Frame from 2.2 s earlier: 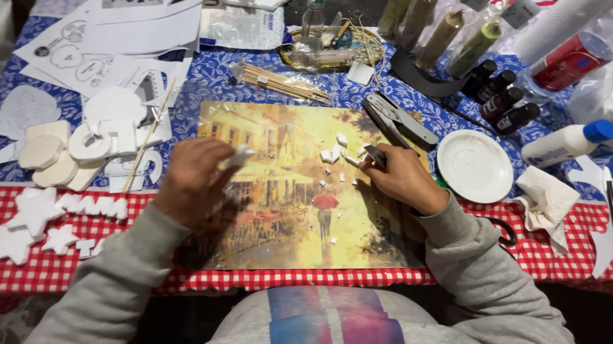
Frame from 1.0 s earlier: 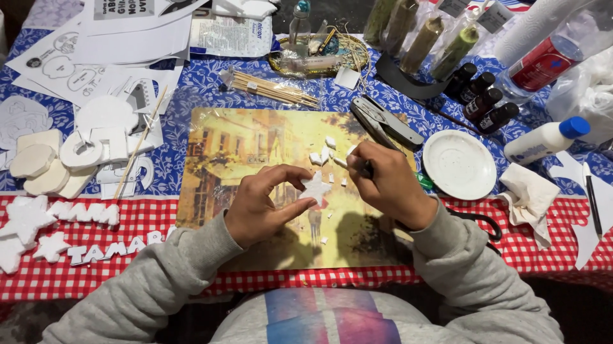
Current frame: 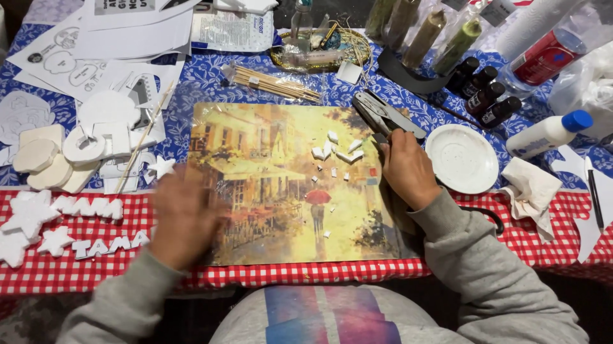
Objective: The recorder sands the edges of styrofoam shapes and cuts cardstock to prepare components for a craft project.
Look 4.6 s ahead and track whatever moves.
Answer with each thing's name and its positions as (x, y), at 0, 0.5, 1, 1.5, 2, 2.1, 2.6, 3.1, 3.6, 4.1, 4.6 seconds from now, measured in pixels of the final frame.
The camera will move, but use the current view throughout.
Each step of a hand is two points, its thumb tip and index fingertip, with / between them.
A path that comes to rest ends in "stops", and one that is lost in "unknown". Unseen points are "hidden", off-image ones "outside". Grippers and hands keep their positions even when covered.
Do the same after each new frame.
white foam scraps: (335, 153) (334, 152) (334, 139) (316, 134) (316, 165) (313, 159) (310, 158) stops
curved black sandpaper strip: (409, 76) (409, 76) (409, 76) (409, 76) (409, 76) (409, 76) (409, 76) (409, 76) (408, 76) (332, 177) (306, 183)
black-handled scissors: (474, 214) (474, 214) (474, 214) (474, 214) (474, 214) (474, 214) (474, 214) (474, 214) (474, 214) (474, 214) (453, 214)
left hand: (221, 205)/(208, 191) (340, 216)/(321, 163) (319, 121)/(313, 96) (263, 105)/(283, 106) (300, 134)/(308, 122) (300, 128)/(313, 118) (270, 104)/(332, 99) (302, 148)/(295, 118) (314, 161)/(310, 145) (351, 183)/(363, 136) (317, 166)/(305, 145)
right hand: (383, 145)/(393, 142) (347, 173)/(365, 139) (316, 192)/(352, 136) (303, 163)/(321, 115) (308, 175)/(329, 133) (306, 167)/(320, 125) (315, 159)/(325, 109) (427, 91)/(442, 83) (447, 69)/(450, 74) (377, 160)/(380, 149) (453, 201)/(456, 201)

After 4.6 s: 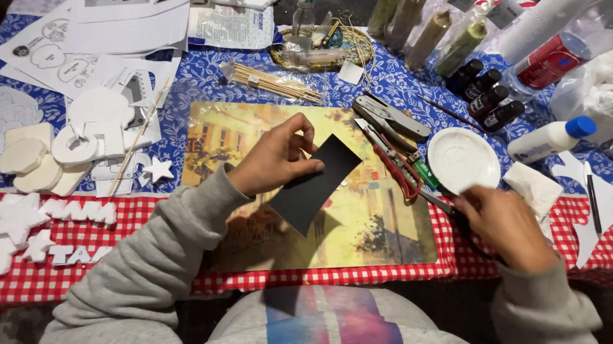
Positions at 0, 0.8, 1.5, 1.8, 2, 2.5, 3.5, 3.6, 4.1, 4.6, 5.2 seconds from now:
curved black sandpaper strip: (312, 186) (289, 193) (286, 211) (293, 215) (294, 215) (294, 215) (299, 210) (308, 212) (375, 263) (403, 167) (411, 124)
black-handled scissors: (458, 216) (511, 249) (384, 235) (378, 226) (377, 226) (378, 229) (470, 226) (471, 224) (443, 215) stops
small sandpaper piece: hidden hidden hidden hidden hidden hidden (349, 138) (353, 154) (410, 203) (443, 155) (476, 106)
white foam number 5: (86, 143) (86, 143) (86, 143) (86, 143) (86, 143) (86, 143) (86, 143) (86, 143) (86, 143) (86, 143) (69, 142)
left hand: (320, 166)/(308, 144) (311, 170)/(329, 152) (316, 184)/(342, 158) (319, 188)/(345, 161) (319, 186)/(344, 159) (319, 188)/(343, 162) (325, 169)/(338, 127) (333, 171)/(345, 141) (400, 219)/(414, 200) (346, 194)/(343, 153) (56, 142)/(38, 139)
right hand: (457, 202)/(459, 202) (521, 276)/(518, 245) (375, 258)/(370, 226) (371, 250)/(364, 227) (367, 249)/(362, 226) (365, 248)/(363, 232) (483, 249)/(478, 217) (492, 241)/(501, 207) (420, 215)/(413, 186) (414, 151)/(408, 145) (467, 107)/(468, 104)

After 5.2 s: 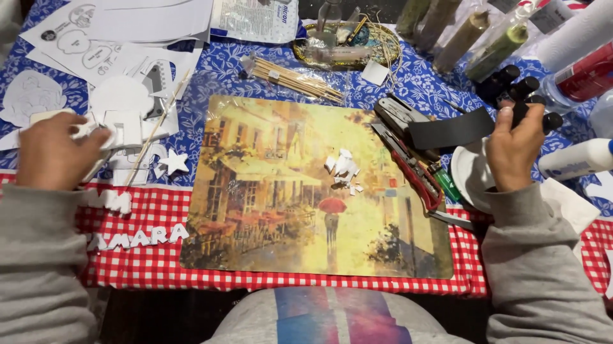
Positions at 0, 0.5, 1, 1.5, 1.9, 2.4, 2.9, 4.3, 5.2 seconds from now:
curved black sandpaper strip: (452, 131) (485, 130) stops
small sandpaper piece: (520, 113) (486, 180) (489, 178) (475, 158) (383, 156) (390, 141) (379, 169) hidden hidden
white foam number 5: (107, 131) (136, 123) (221, 115) (349, 180) (348, 174) (345, 150) (325, 167) (327, 167) (328, 171)
left hand: (96, 130)/(79, 126) (163, 136)/(116, 103) (246, 141)/(193, 71) (359, 205)/(349, 138) (362, 211)/(353, 154) (312, 162)/(293, 124) (342, 178)/(344, 162) (332, 174)/(342, 171) (335, 178)/(344, 174)
right hand: (509, 113)/(511, 111) (505, 125)/(506, 123) (475, 183)/(494, 177) (483, 158)/(480, 149) (384, 147)/(374, 153) (379, 146)/(376, 148) (376, 165)/(370, 164) (358, 204)/(349, 188) (377, 168)/(370, 153)

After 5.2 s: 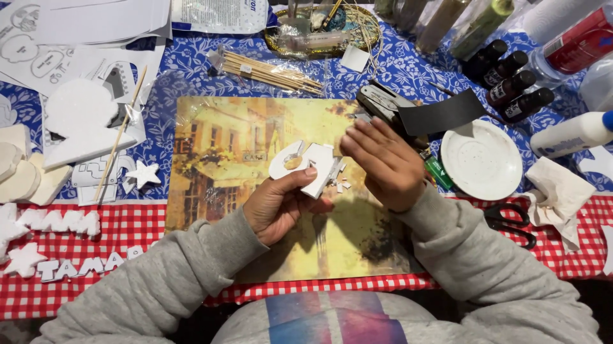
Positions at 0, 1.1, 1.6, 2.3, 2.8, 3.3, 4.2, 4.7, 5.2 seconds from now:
small sandpaper piece: hidden (322, 178) (325, 168) (329, 154) (327, 166) (326, 169) (328, 166) (321, 187) (353, 142)
left hand: (309, 172)/(319, 167) (307, 173)/(314, 161) (308, 175)/(312, 154) (305, 168)/(310, 154) (306, 171)/(316, 163) (304, 172)/(317, 161) (306, 172)/(315, 159) (307, 175)/(313, 158) (307, 179)/(315, 164)
right hand: (350, 159)/(341, 145) (343, 174)/(326, 164) (362, 147)/(349, 125) (349, 163)/(335, 150) (351, 173)/(332, 162) (348, 176)/(331, 163) (348, 174)/(331, 162) (339, 186)/(333, 173) (369, 149)/(352, 137)

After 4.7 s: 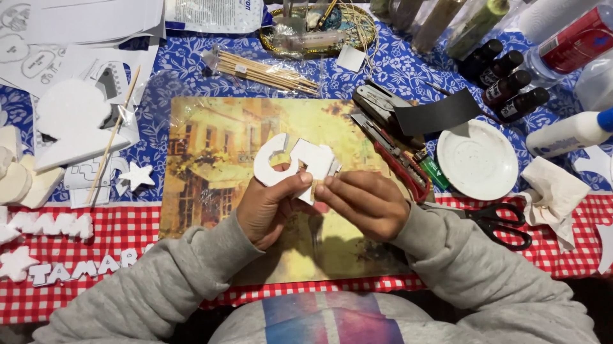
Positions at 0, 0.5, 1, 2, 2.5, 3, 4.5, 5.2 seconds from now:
small sandpaper piece: (318, 188) (350, 143) (352, 148) (337, 155) (318, 171) (316, 166) (328, 179) (323, 185)
white foam number 5: (292, 165) (291, 167) (294, 162) (313, 182) (310, 191) (311, 191) (308, 194) (306, 195)
left hand: (304, 175)/(310, 159) (304, 179)/(312, 165) (311, 178)/(309, 160) (322, 201)/(320, 149) (324, 199)/(314, 151) (319, 201)/(311, 157) (325, 202)/(321, 199) (319, 202)/(323, 184)
right hand: (336, 187)/(330, 173) (366, 149)/(349, 137) (351, 149)/(344, 145) (337, 165)/(331, 151) (344, 186)/(320, 172) (336, 185)/(320, 165) (332, 181)/(324, 168) (323, 187)/(323, 171)

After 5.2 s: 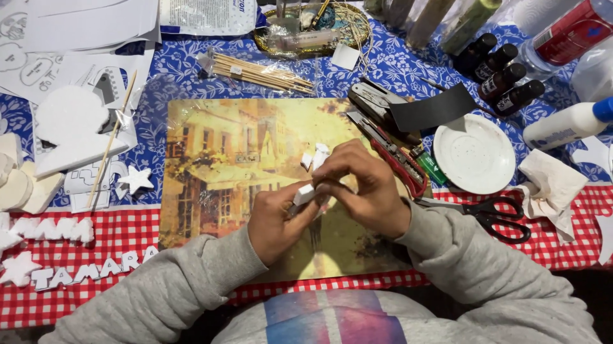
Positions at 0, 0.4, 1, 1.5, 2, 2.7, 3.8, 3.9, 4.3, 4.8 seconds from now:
small sandpaper piece: (321, 186) (338, 170) hidden hidden hidden hidden hidden hidden (330, 174) (331, 173)
white foam number 5: (305, 196) (309, 185) (307, 201) (312, 200) (308, 206) (309, 199) (303, 215) (306, 204) (309, 194) (305, 197)
left hand: (317, 202)/(321, 185) (312, 199)/(315, 169) (319, 209)/(320, 192) (321, 210)/(325, 179) (320, 213)/(324, 188) (322, 208)/(322, 175) (322, 209)/(325, 189) (321, 209)/(323, 183) (316, 208)/(319, 188) (312, 207)/(317, 183)
right hand: (321, 188)/(320, 172) (339, 170)/(337, 165) (323, 200)/(322, 192) (328, 195)/(325, 184) (321, 208)/(318, 197) (327, 201)/(323, 188) (320, 209)/(313, 198) (326, 201)/(320, 191) (337, 174)/(333, 169) (334, 165)/(328, 161)

